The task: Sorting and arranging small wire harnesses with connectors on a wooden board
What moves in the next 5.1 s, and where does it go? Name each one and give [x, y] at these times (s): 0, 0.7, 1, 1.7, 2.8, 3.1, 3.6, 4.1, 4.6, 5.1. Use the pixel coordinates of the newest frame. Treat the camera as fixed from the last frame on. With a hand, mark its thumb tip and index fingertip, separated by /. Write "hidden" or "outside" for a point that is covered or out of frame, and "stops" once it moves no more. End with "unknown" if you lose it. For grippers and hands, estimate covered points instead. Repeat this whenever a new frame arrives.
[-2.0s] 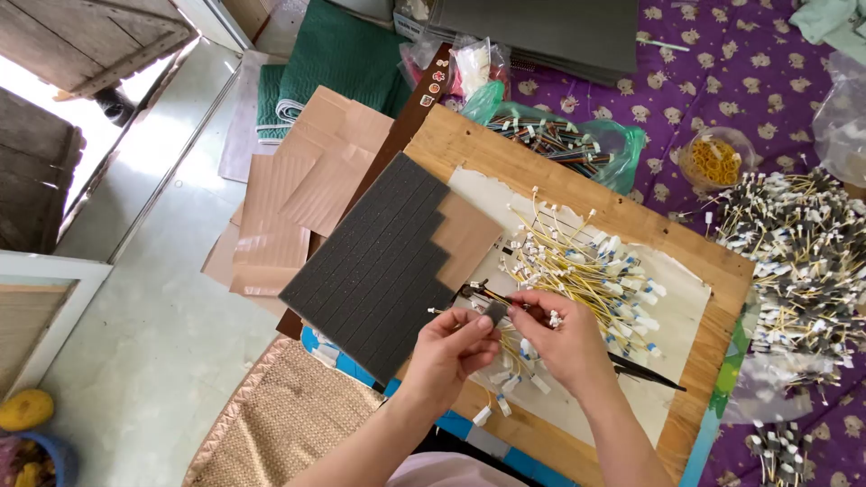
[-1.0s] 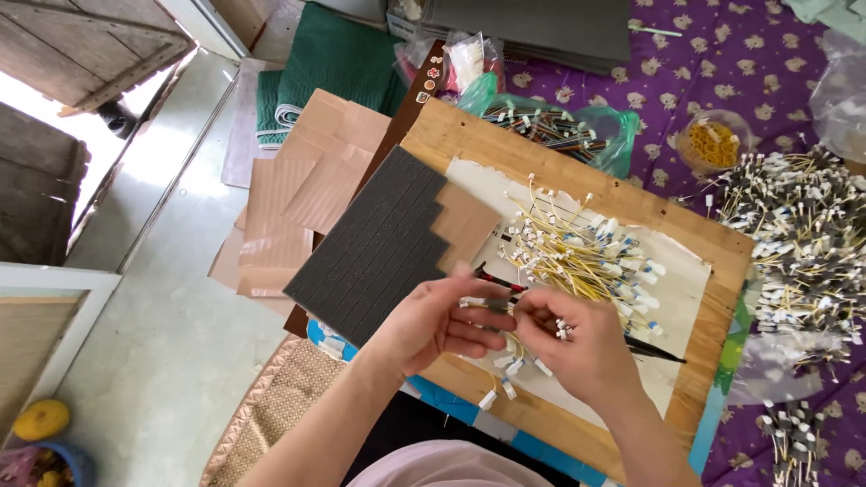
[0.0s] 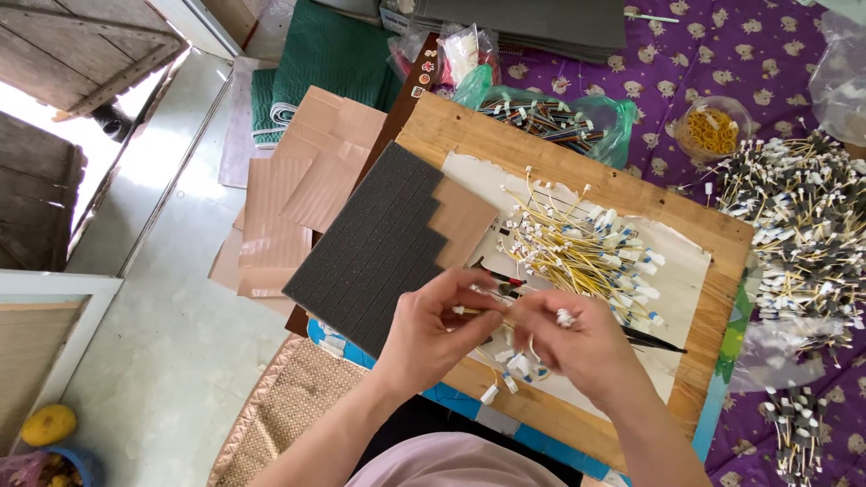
black adhesive foam sheet with brown backing: [384, 249] [384, 249] [384, 249] [401, 264] [385, 250] [385, 250] [385, 250] [385, 250] [385, 250] [400, 257]
small bunch of yellow wire harnesses: [558, 325] [520, 300] [537, 278] [533, 286] [538, 291] [539, 290] [564, 305] [568, 307] [580, 308] [548, 288]
small dark foam strip: hidden hidden hidden hidden [494, 285] [497, 286] [509, 307] [508, 296] hidden hidden
left hand: [496, 314]/[498, 290] [499, 274]/[502, 265] [474, 248]/[475, 248] [425, 231]/[431, 207] [486, 290]/[480, 291] [496, 274]/[478, 281] [505, 309]/[511, 284] [493, 293]/[500, 244] [494, 310]/[486, 292] [422, 195]/[448, 160]
right hand: [510, 310]/[512, 334] [501, 313]/[493, 278] [498, 273]/[503, 267] [504, 287]/[512, 277] [504, 289]/[508, 274] [503, 293]/[510, 276] [528, 305]/[529, 299] [529, 306]/[528, 307] [572, 272]/[554, 276] [538, 279]/[525, 313]

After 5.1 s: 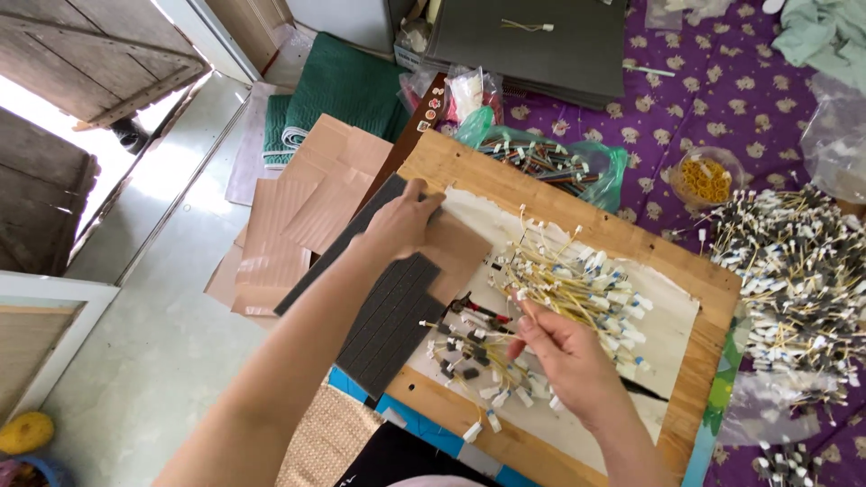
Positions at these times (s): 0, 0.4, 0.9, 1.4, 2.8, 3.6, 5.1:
black adhesive foam sheet with brown backing: [390, 289] [391, 288] [375, 278] stops
small bunch of yellow wire harnesses: [530, 331] [527, 324] [519, 328] [521, 328] [537, 340] [556, 335] [501, 328]
small dark foam strip: hidden hidden [462, 329] [484, 325] [489, 321] hidden hidden
left hand: [415, 229]/[443, 197] [423, 233]/[422, 213] [458, 338]/[454, 338] [476, 332]/[467, 340] [476, 334]/[482, 274] [484, 358]/[484, 331] [474, 336]/[461, 338]
right hand: [521, 322]/[507, 355] [491, 313]/[488, 300] [496, 328]/[492, 313] [499, 327]/[494, 313] [510, 340]/[508, 330] [541, 313]/[535, 285] [491, 325]/[476, 298]

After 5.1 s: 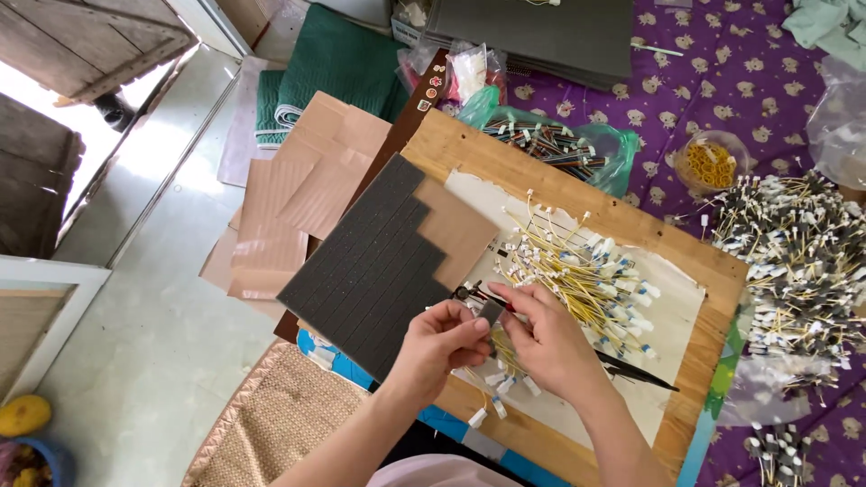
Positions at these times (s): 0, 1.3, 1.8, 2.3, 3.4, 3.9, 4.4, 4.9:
small bunch of yellow wire harnesses: [514, 318] [543, 353] [556, 359] [564, 355] hidden hidden hidden hidden
thick bunch of yellow wire harnesses: hidden hidden hidden hidden [590, 294] [694, 240] [806, 316] [577, 314]
small dark foam strip: [490, 313] [499, 324] [502, 341] hidden hidden hidden hidden hidden
left hand: [487, 325]/[473, 328] [488, 333]/[496, 295] [493, 362]/[491, 279] [506, 358]/[496, 331] [465, 312]/[469, 304] [580, 289]/[575, 262] [552, 232]/[539, 252] [486, 266]/[483, 270]
right hand: [504, 315]/[488, 287] [518, 344]/[515, 346] [522, 354]/[521, 356] [548, 352]/[539, 338] [584, 286]/[574, 301] [684, 235]/[662, 254] [799, 270]/[744, 292] [538, 297]/[517, 289]

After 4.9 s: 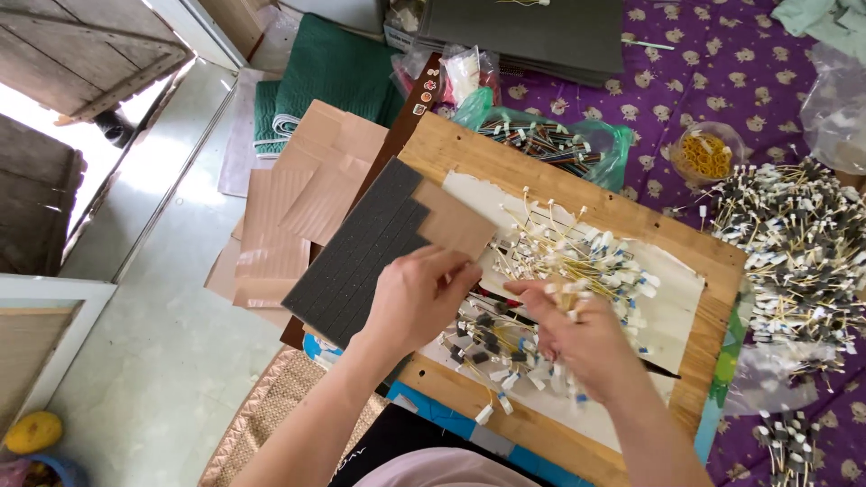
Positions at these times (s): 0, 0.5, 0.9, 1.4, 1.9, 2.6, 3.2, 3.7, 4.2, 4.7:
black adhesive foam sheet with brown backing: [379, 258] [391, 280] [385, 281] [382, 283] [390, 283] [382, 278] stops
thick bunch of yellow wire harnesses: [568, 311] [540, 322] [538, 324] [542, 325] [543, 318] [548, 318] [548, 316] [568, 335] [554, 346] [561, 343]
small dark foam strip: hidden hidden hidden hidden hidden [489, 313] [495, 305] [498, 324] [492, 334] [500, 336]
left hand: [476, 268]/[473, 272] [420, 209]/[436, 185] [411, 200]/[398, 199] [400, 198]/[406, 190] [405, 221]/[378, 202] [483, 319]/[472, 326] [477, 309]/[503, 341] [511, 338]/[508, 301] [486, 331]/[500, 323] [498, 358]/[512, 307]
right hand: [529, 296]/[508, 290] [504, 314]/[502, 307] [503, 315]/[499, 307] [504, 315]/[501, 303] [504, 317]/[502, 305] [506, 313]/[503, 301] [510, 305]/[516, 302] [521, 328]/[526, 328] [512, 335]/[512, 331] [515, 336]/[525, 344]

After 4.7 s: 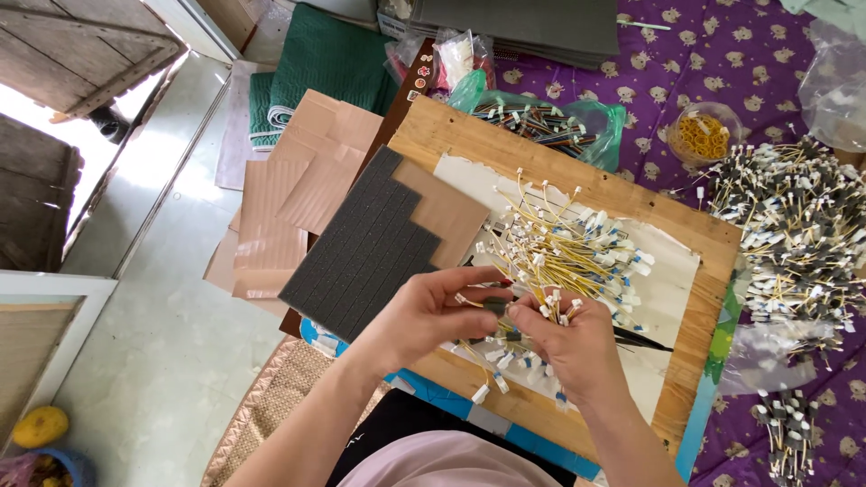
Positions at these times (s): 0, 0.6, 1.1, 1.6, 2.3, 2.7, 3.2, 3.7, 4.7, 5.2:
black adhesive foam sheet with brown backing: [379, 253] [379, 253] [392, 265] [394, 265] [379, 250] [379, 250] [379, 250] [379, 250] [379, 250] [381, 259]
thick bunch of yellow wire harnesses: [556, 314] [644, 296] [529, 278] [534, 299] [538, 308] [537, 305] [559, 315] [567, 319] [565, 296] [531, 279]
small dark foam strip: hidden hidden hidden [402, 200] [486, 289] [494, 291] [502, 306] [500, 298] hidden hidden
left hand: [492, 326]/[506, 277] [483, 315]/[483, 299] [409, 214]/[419, 198] [414, 216]/[400, 192] [479, 296]/[475, 297] [492, 272]/[481, 284] [493, 299]/[503, 291] [471, 272]/[492, 247] [418, 249]/[438, 243] [379, 175]/[392, 166]
right hand: [511, 309]/[521, 316] [623, 263]/[599, 255] [492, 268]/[491, 271] [513, 291]/[510, 270] [513, 295]/[512, 288] [514, 293]/[512, 271] [527, 299]/[527, 307] [528, 307]/[527, 319] [534, 287]/[526, 313] [497, 270]/[491, 278]

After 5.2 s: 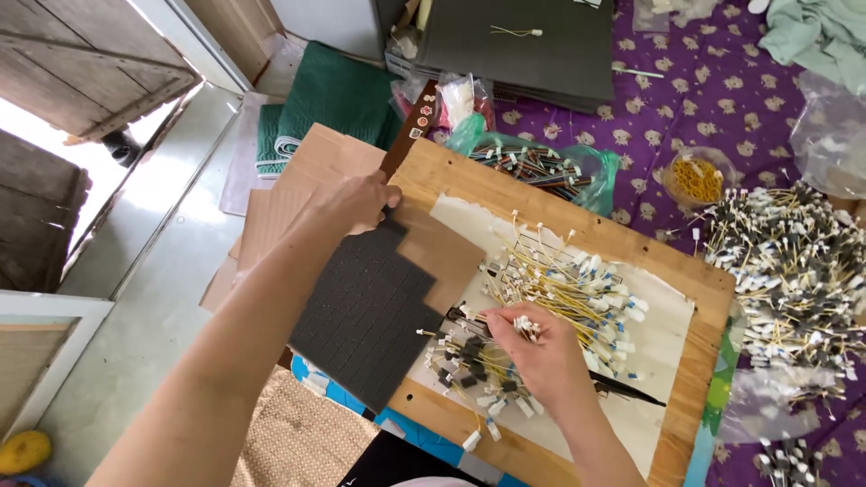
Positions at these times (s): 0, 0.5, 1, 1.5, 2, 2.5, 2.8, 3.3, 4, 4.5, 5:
thick bunch of yellow wire harnesses: [524, 329] [517, 328] [520, 327] [504, 324] [504, 327] [535, 325] [535, 326] [535, 333] [553, 370] [566, 360] [567, 360]
small dark foam strip: hidden hidden [391, 190] [435, 269] [440, 270] [454, 319] [480, 334] [487, 332] [500, 345] [506, 343] [493, 348]
left hand: [378, 214]/[391, 205] [381, 214]/[398, 200] [398, 220]/[383, 184] [451, 320]/[425, 269] [457, 316]/[431, 275] [453, 334]/[444, 330] [477, 348]/[470, 352] [482, 328]/[471, 342] [488, 347]/[493, 338] [490, 346]/[504, 336] [474, 350]/[491, 315]
right hand: [489, 319]/[484, 326] [484, 319]/[483, 309] [488, 312]/[487, 301] [471, 327]/[471, 315] [486, 312]/[478, 314] [497, 324]/[509, 310] [498, 329]/[514, 323] [499, 337]/[514, 323] [506, 363]/[544, 361] [516, 353]/[559, 352] [516, 358]/[556, 356]

